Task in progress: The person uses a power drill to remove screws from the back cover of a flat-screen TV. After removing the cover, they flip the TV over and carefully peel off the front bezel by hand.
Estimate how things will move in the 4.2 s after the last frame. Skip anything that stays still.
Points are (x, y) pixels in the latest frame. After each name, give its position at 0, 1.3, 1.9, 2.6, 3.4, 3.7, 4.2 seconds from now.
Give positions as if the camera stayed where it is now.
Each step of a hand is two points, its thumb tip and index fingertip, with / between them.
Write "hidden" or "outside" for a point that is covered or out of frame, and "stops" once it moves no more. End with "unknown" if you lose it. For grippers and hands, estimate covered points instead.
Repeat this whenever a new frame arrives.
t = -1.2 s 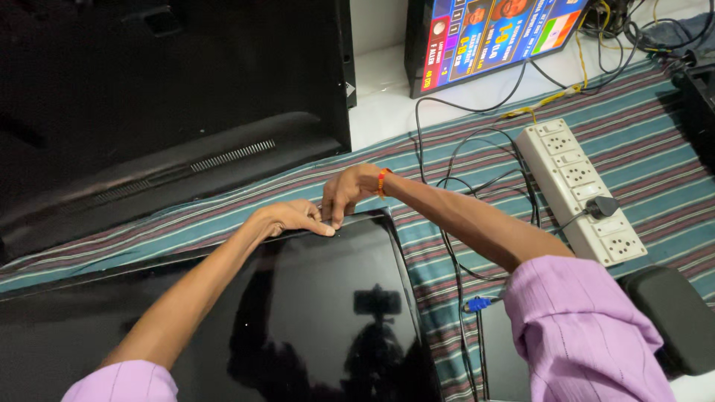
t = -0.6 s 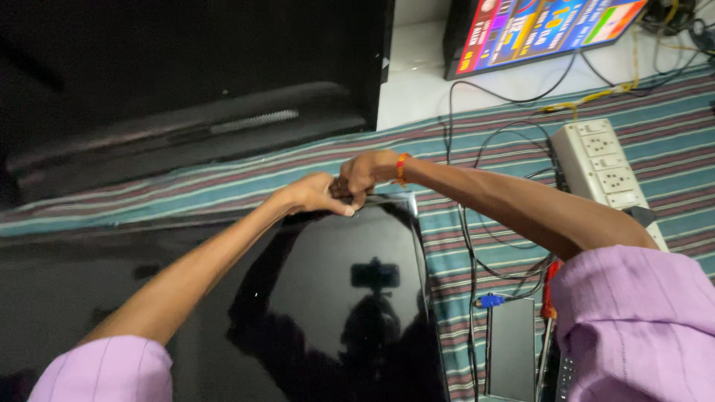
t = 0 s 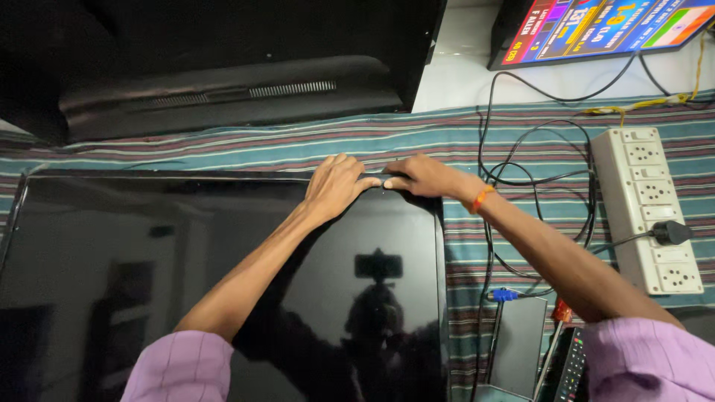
right hand: (386, 188)/(385, 173) (434, 198)/(453, 199) (482, 200)/(482, 200) (430, 217)/(444, 218) (436, 335)/(455, 337) (436, 381)/(452, 378) outside

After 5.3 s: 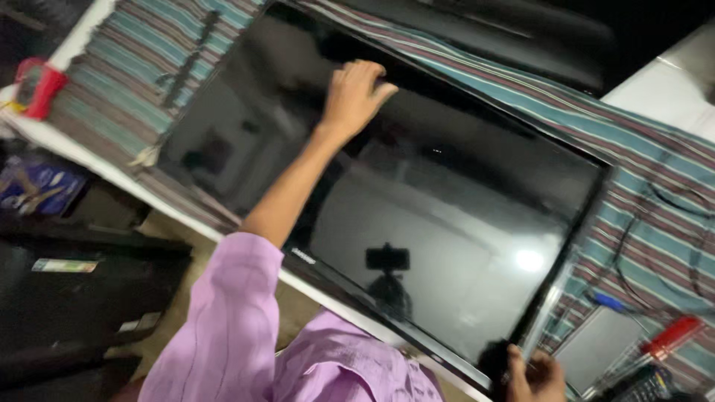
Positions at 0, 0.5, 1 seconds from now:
black plastic TV front bezel: (613, 165) (542, 121) (579, 143)
left hand: (393, 86)/(380, 69) (224, 82)/(225, 90) (297, 13)/(274, 21)

